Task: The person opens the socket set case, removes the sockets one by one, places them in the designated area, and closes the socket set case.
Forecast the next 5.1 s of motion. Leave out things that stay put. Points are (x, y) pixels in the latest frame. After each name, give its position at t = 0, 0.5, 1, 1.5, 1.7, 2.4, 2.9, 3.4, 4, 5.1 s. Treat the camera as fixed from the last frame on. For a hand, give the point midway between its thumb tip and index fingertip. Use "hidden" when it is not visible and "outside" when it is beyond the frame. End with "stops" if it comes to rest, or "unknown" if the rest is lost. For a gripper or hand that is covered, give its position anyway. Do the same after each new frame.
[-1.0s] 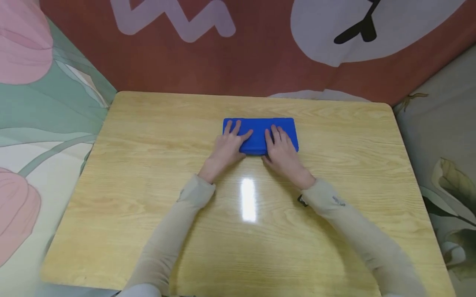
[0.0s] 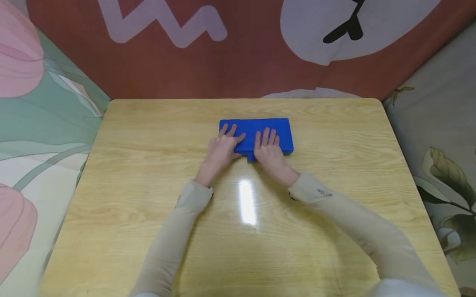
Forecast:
blue plastic socket set case: (256, 137) (255, 139) (257, 145) (258, 144) (257, 144) (260, 148) (260, 149) (260, 146) (268, 143) (266, 145)
left hand: (246, 144) (241, 143) (218, 138) (238, 153) (242, 152) (248, 158) (248, 158) unknown
right hand: (259, 140) (260, 156) (264, 135) (270, 104) (268, 98) (261, 105) (261, 107) (266, 143) (277, 146) (283, 117)

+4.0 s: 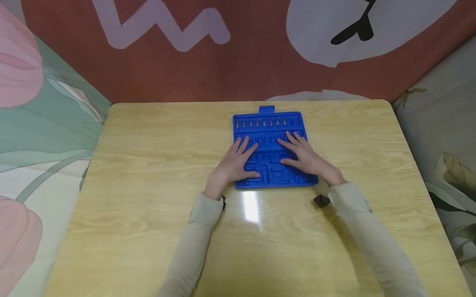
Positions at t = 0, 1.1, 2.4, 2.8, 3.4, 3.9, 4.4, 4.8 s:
small metal socket: (284, 122) (285, 123) (298, 118) (304, 124) stops
right hand: (282, 151) (288, 120) (299, 114) (306, 121) (303, 123) (304, 123) (306, 120) (299, 113)

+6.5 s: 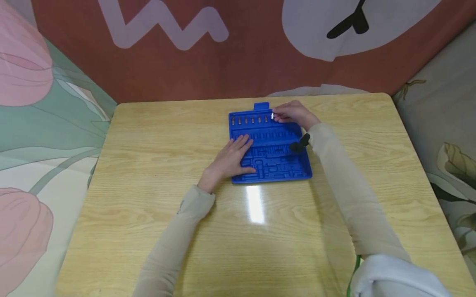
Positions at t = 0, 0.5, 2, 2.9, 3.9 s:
small metal socket: (272, 116) (282, 112) (304, 121) stops
right hand: (276, 110) (285, 107) (305, 117) (306, 114) (269, 114)

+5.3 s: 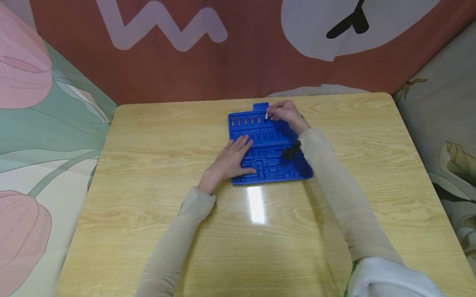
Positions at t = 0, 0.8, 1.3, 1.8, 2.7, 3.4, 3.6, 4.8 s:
small metal socket: (266, 116) (312, 116) (310, 120) (308, 119) (307, 119) hidden hidden (307, 119)
right hand: (270, 109) (311, 110) (310, 115) (309, 116) (311, 116) (277, 109) (266, 113) (263, 114)

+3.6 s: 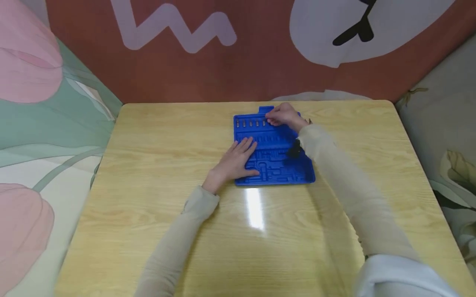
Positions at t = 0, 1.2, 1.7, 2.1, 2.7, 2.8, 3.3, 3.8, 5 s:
small metal socket: (264, 123) (264, 122) (266, 120) (271, 120) (320, 122) (319, 122) (316, 123) stops
right hand: (270, 116) (267, 117) (269, 114) (274, 113) (321, 116) (320, 117) (317, 118) (317, 117) (260, 119)

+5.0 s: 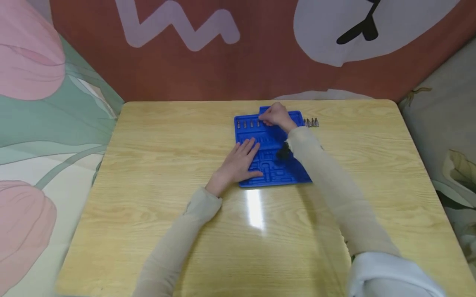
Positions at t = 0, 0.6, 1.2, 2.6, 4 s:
small metal socket: (259, 124) (259, 123) (259, 119) (324, 122) (322, 122)
right hand: (262, 118) (261, 120) (261, 115) (326, 117) (324, 118)

